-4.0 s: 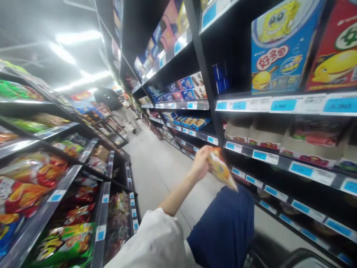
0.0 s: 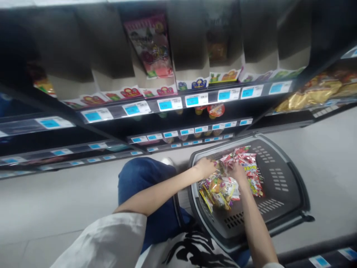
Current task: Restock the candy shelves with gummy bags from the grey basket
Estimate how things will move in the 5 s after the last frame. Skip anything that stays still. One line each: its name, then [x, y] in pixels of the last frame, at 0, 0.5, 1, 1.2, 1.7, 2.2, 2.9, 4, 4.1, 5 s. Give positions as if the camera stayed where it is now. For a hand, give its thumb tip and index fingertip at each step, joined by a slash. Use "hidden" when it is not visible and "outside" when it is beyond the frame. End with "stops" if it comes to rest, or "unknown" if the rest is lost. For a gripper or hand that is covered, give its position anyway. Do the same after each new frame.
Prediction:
red and white cola gummy bag: [230, 162] [236, 162] [224, 152] [223, 152] [223, 153] [224, 154] [224, 153] [194, 151] [194, 151] [217, 160]
left hand: [212, 171]/[214, 169] [225, 156]/[224, 149] [223, 140]/[219, 137] [223, 139]/[219, 135] [222, 139]/[220, 137] [223, 140]/[220, 138] [219, 139]/[218, 138] [207, 134]/[212, 131] [207, 134]/[212, 132] unknown
right hand: [228, 167]/[228, 167] [238, 160]/[238, 158] [222, 165]/[221, 162] [221, 166]/[220, 168] [221, 168]/[222, 169] [223, 168]/[224, 173] [223, 173]/[225, 170] [221, 178]/[219, 166] [221, 178]/[219, 166] [222, 182]/[219, 164]

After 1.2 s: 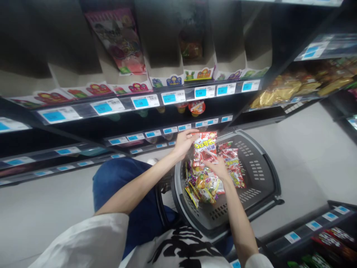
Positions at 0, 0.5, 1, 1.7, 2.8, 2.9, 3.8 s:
red and white cola gummy bag: [205, 148] [206, 149] [207, 150] [207, 149] [177, 149] [177, 149] [200, 156]
left hand: [202, 135]/[199, 132] [202, 135]/[201, 133] [203, 135]/[201, 134] [199, 135]/[199, 134] [187, 130]/[192, 127] [187, 130]/[193, 128] unknown
right hand: [202, 162]/[203, 164] [203, 163]/[205, 164] [204, 163]/[207, 167] [204, 167]/[207, 165] [203, 173]/[201, 161] [202, 173]/[201, 161] [204, 176]/[201, 160]

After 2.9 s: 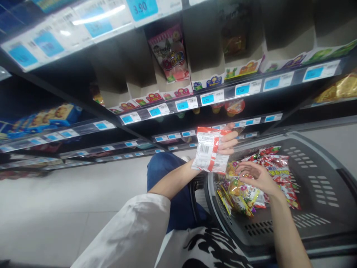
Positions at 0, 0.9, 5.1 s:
red and white cola gummy bag: [211, 150] [237, 160] hidden
right hand: [240, 179]/[238, 166] [241, 183]/[238, 164] [231, 181]/[227, 164]

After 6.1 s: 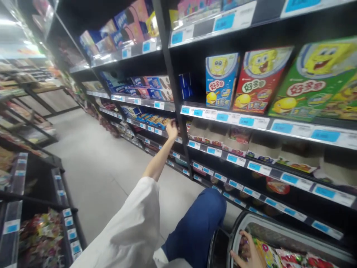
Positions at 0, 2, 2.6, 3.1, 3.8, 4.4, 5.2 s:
red and white cola gummy bag: hidden outside outside outside [310, 252] [297, 248] [291, 246]

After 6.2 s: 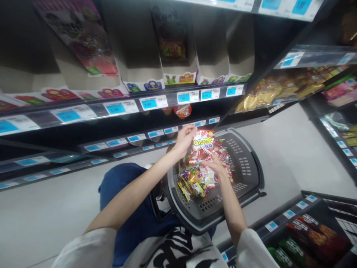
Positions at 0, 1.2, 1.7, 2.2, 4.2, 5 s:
red and white cola gummy bag: [202, 147] [212, 143] [215, 142] [216, 142] [209, 150] [201, 167]
left hand: [198, 128]/[196, 129] [210, 128]/[207, 130] [212, 126]/[209, 130] [211, 127]/[211, 131] [206, 150]/[204, 148] [202, 160]/[200, 160]
right hand: [201, 162]/[202, 160] [214, 153]/[219, 162] [215, 155]/[220, 162] [213, 157]/[216, 161] [212, 169]/[216, 166] [195, 179]/[197, 166]

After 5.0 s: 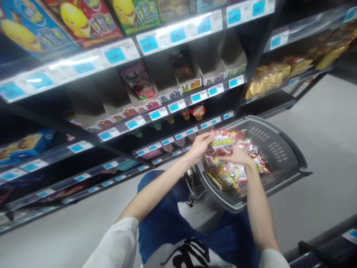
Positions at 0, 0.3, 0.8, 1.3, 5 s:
red and white cola gummy bag: [221, 145] [224, 134] [185, 126] [185, 127] [71, 117]
left hand: [218, 132]/[218, 136] [218, 124]/[218, 128] [194, 109]/[194, 112] [196, 109]/[193, 114] [216, 168]/[218, 166]
right hand: [219, 158]/[218, 148] [222, 153]/[221, 147] [224, 143]/[223, 140] [221, 144]/[220, 141] [222, 159]/[224, 156]

